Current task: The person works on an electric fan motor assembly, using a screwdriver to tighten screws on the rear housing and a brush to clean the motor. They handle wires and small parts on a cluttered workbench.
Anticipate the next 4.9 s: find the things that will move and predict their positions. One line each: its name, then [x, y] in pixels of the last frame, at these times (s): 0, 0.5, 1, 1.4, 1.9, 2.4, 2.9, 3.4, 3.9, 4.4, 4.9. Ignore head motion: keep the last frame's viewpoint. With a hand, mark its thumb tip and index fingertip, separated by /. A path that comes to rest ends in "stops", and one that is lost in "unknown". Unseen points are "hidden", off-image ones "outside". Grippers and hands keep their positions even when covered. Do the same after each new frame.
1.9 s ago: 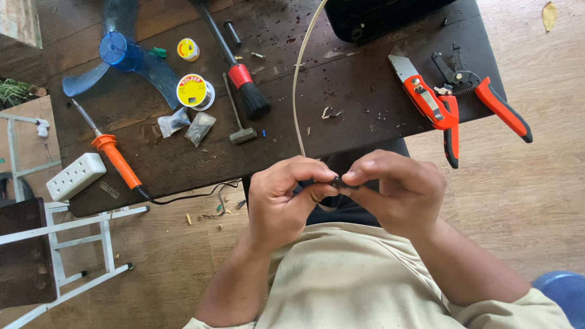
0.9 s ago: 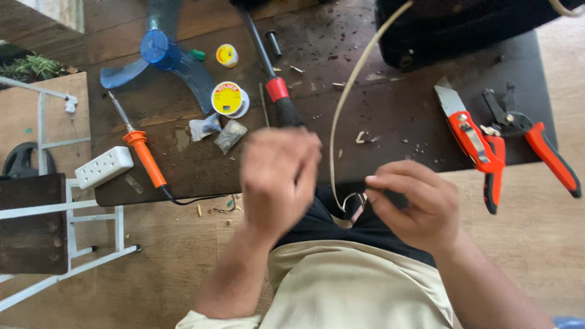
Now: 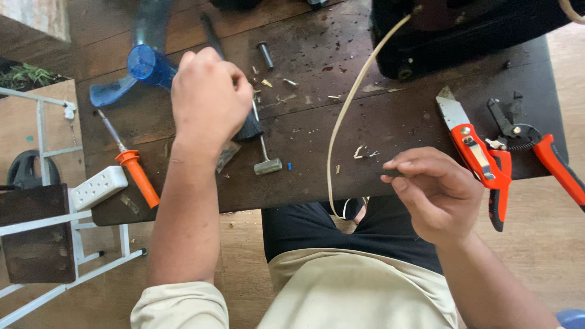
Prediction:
small black plastic part: [391, 172] [393, 168] [405, 172] [418, 174] [417, 167] [386, 191] [352, 183] [345, 187] [351, 181] [354, 178] [357, 176]
left hand: [242, 81]/[240, 86] [249, 82]/[249, 75] [266, 101]/[261, 97] [258, 99]/[255, 97] [281, 121]/[280, 118] [345, 219]/[341, 194] [341, 190]/[337, 177] [341, 196]/[337, 175] [341, 186]/[333, 177] [291, 130]/[288, 123] [235, 120]/[229, 105]
right hand: [398, 178]/[402, 166] [398, 174]/[403, 160] [411, 180]/[422, 160] [423, 180]/[425, 167] [427, 175]/[428, 160] [389, 200]/[400, 176] [364, 186]/[373, 167] [355, 189]/[363, 176] [350, 185]/[369, 194] [352, 180]/[369, 185] [354, 178]/[371, 182]

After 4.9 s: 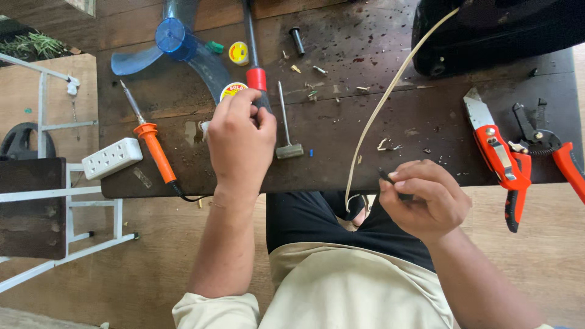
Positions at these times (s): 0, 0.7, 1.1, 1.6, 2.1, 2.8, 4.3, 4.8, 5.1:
small black plastic part: [386, 175] [426, 143] [444, 150] [444, 154] [477, 157] [462, 149] [446, 158] [443, 156] [449, 161]
left hand: [261, 109]/[256, 93] [326, 136]/[322, 120] [333, 135]/[330, 118] [334, 144]/[335, 125] [262, 189]/[234, 167] [285, 173]/[277, 160] [316, 68]/[317, 57] [394, 99]/[393, 92] [380, 98]/[382, 78]
right hand: [381, 177]/[402, 182] [421, 154]/[433, 132] [427, 158]/[433, 138] [447, 167]/[439, 145] [476, 173]/[485, 142] [463, 157]/[473, 133] [444, 167]/[457, 140] [443, 165]/[454, 139] [450, 170]/[464, 138]

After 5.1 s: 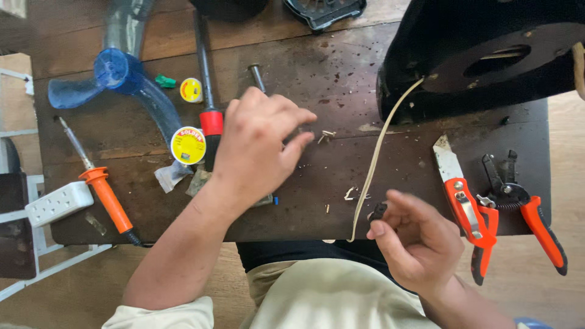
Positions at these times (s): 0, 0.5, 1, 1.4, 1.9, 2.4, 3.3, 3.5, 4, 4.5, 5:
small black plastic part: [378, 212] [384, 197] [383, 210] [382, 222] [381, 238] [368, 230] hidden hidden hidden hidden hidden
left hand: [310, 142]/[311, 121] [333, 144]/[335, 133] [363, 160]/[364, 152] [371, 248]/[366, 239] [373, 238]/[376, 230] [361, 236]/[364, 226] [382, 251]/[381, 239] [388, 257]/[378, 247] [331, 104]/[336, 103] [365, 239]/[384, 237] [373, 245]/[383, 225]
right hand: [379, 220]/[394, 191] [382, 207]/[387, 178] [410, 170]/[420, 148] [383, 225]/[391, 212] [387, 243]/[390, 231] [372, 238]/[378, 223] [388, 241]/[394, 229] [391, 249]/[398, 240] [394, 216]/[390, 207] [383, 233]/[387, 220] [371, 247]/[384, 234]

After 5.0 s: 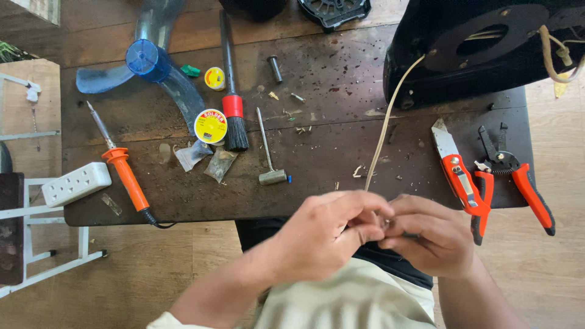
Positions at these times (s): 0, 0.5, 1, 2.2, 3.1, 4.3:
round black vented motor cover: [335, 11] outside [293, 97] [262, 50] [269, 61] [314, 96]
small silver screw: [385, 222] [375, 200] [367, 196] [372, 208] [375, 201] [378, 197]
left hand: [379, 230]/[387, 212] [331, 28]/[328, 24] [230, 133]/[243, 124] [213, 100]/[220, 91] [221, 107]/[229, 102] [293, 30]/[292, 18]
right hand: [377, 238]/[388, 225] [377, 205]/[386, 201] [372, 202]/[376, 196] [375, 203]/[374, 198] [377, 208]/[382, 201] [380, 204]/[383, 200]

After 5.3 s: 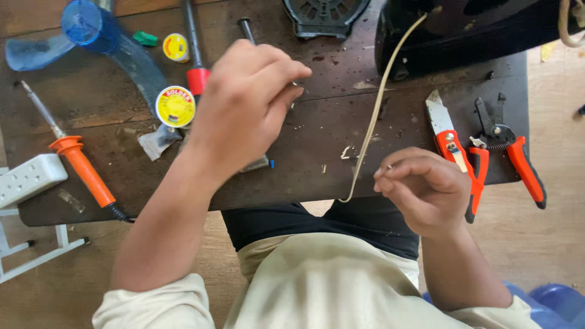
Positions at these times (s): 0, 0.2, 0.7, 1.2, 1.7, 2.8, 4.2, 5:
small whitish plastic bag: [158, 141] [158, 141] [158, 141] [158, 141] [158, 141] [158, 141] [155, 120] hidden
small bag with brownish contents: hidden hidden [184, 133] [184, 133] [184, 133] [184, 133] [184, 121] hidden
left hand: [296, 91]/[301, 79] [278, 131]/[275, 130] [332, 218]/[335, 210] [356, 198]/[353, 189] [373, 187]/[375, 177] [308, 164]/[293, 143] [173, 126]/[137, 98] outside
right hand: [382, 180]/[389, 174] [393, 170]/[402, 163] [365, 194]/[374, 191] [394, 174]/[404, 168] [396, 176]/[411, 168] [406, 111]/[406, 100] [387, 113]/[398, 102] [423, 116]/[435, 107]

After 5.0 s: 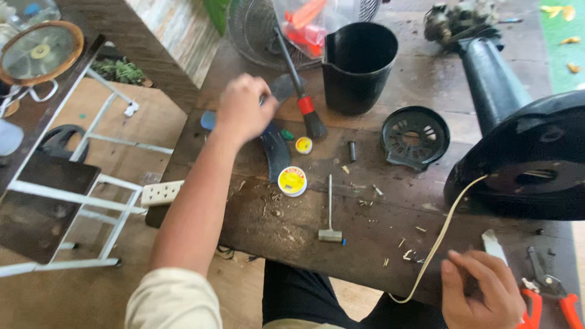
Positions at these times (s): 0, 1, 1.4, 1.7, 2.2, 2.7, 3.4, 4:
metal T-handle screwdriver: [330, 221] [330, 221] [330, 221] [330, 221] [330, 221] [330, 221] [330, 221] [349, 208]
left hand: [272, 103]/[266, 99] [375, 82]/[374, 73] [376, 162]/[375, 149] [420, 259]/[411, 239] [433, 261]/[427, 253] [415, 244]/[418, 236] [320, 202]/[317, 199] [288, 211]/[290, 208]
right hand: [447, 260]/[455, 256] [386, 256]/[393, 248] [480, 320]/[493, 317] outside outside [528, 315]/[538, 309] [386, 286]/[396, 272] [326, 241]/[334, 233]

